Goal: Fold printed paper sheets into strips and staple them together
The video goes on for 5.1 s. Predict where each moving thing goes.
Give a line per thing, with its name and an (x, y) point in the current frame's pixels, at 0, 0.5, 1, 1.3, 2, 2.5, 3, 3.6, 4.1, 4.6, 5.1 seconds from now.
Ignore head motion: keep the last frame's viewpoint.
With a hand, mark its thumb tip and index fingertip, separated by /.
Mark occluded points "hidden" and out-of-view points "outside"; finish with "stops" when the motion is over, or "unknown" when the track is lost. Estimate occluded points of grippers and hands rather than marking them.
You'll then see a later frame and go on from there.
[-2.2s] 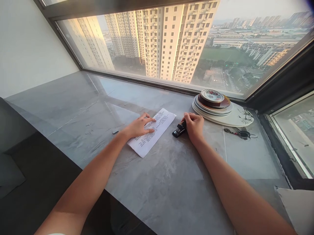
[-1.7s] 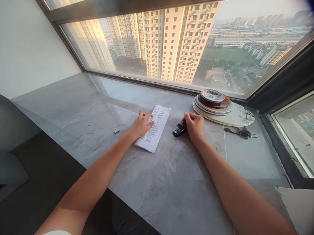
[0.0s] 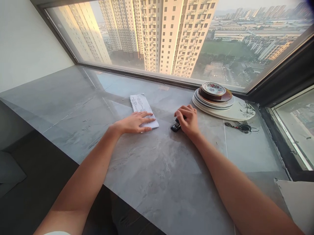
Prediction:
folded printed paper strip: (144, 111) (141, 113) (137, 115) (133, 120) (133, 124) (133, 122) (132, 118) (137, 122) (135, 125) stops
black stapler: (178, 124) (175, 123) (173, 124) (171, 122) (171, 120) stops
left hand: (151, 130)/(156, 121) (148, 127)/(155, 121) (154, 129)/(157, 121) (156, 132)/(159, 121) (161, 125)/(166, 123) (161, 130)/(166, 129) (156, 124)/(164, 123) (162, 128)/(168, 127) stops
right hand: (179, 110)/(176, 119) (175, 110)/(174, 116) (171, 117)/(168, 121) (170, 116)/(168, 117) (169, 114)/(168, 115) (171, 113)/(169, 114) (170, 112)/(169, 114) (171, 112)/(169, 114) (172, 111)/(168, 112) (170, 113)/(167, 113) (169, 113)/(166, 115)

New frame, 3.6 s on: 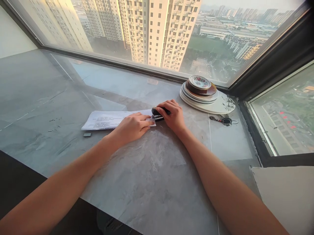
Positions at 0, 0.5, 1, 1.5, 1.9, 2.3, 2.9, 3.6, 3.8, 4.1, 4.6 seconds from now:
folded printed paper strip: (119, 120) (117, 123) (119, 122) (119, 123) (119, 123) (117, 121) (131, 109) (150, 108) stops
black stapler: (160, 114) (160, 113) (159, 114) (159, 114) (159, 114) (161, 110) (165, 108) stops
left hand: (148, 125)/(155, 124) (148, 127)/(154, 125) (149, 126)/(155, 125) (150, 127)/(156, 124) (150, 126)/(156, 125) (149, 126)/(154, 126) (148, 129)/(156, 126) (150, 128)/(152, 132) (150, 128)/(153, 132) (149, 127)/(152, 130) (149, 123)/(154, 120)
right hand: (157, 108)/(156, 109) (158, 107)/(154, 108) (156, 109)/(153, 109) (155, 109)/(152, 111) (154, 109)/(153, 114) (163, 103)/(160, 107) (170, 99)/(166, 106) stops

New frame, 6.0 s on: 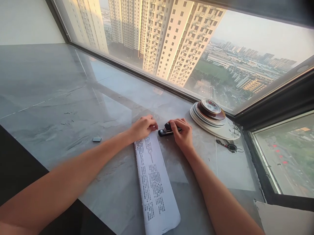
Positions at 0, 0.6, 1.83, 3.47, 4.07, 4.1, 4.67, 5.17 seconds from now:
left hand: (154, 128)/(157, 129) (163, 154)/(166, 157) (119, 99)/(121, 110) (105, 133)/(105, 125) stops

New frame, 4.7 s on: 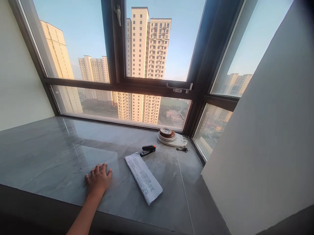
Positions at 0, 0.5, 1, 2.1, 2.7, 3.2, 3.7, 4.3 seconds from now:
smartphone: hidden (194, 195) (175, 218) (174, 220) (171, 222) (173, 220) (175, 216) (177, 214)

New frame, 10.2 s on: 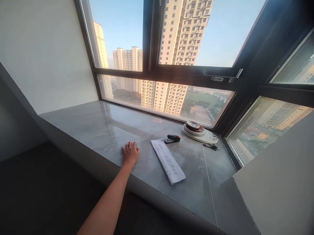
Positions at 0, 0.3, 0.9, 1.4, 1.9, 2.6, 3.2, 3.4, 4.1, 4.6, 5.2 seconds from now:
folded printed paper strip: (167, 159) (167, 159) (167, 159) (167, 159) (167, 159) (168, 162) (168, 166) (168, 166) (171, 168) (180, 174) (174, 175)
black stapler: (173, 139) (173, 139) (171, 139) (170, 138) (171, 138) (171, 138) (171, 140) (170, 140) (171, 141) (171, 143) (165, 147)
small strip of staples: hidden hidden hidden (134, 144) (140, 147) (142, 144) stops
left hand: (137, 147)/(136, 144) (136, 147)/(134, 143) (135, 148)/(134, 146) (134, 149)/(136, 144) (138, 148)/(139, 147) (161, 145)/(162, 142) (163, 148)/(165, 144) (163, 149)/(168, 146) (164, 151)/(169, 148) (165, 154)/(170, 150) (164, 160)/(164, 152)

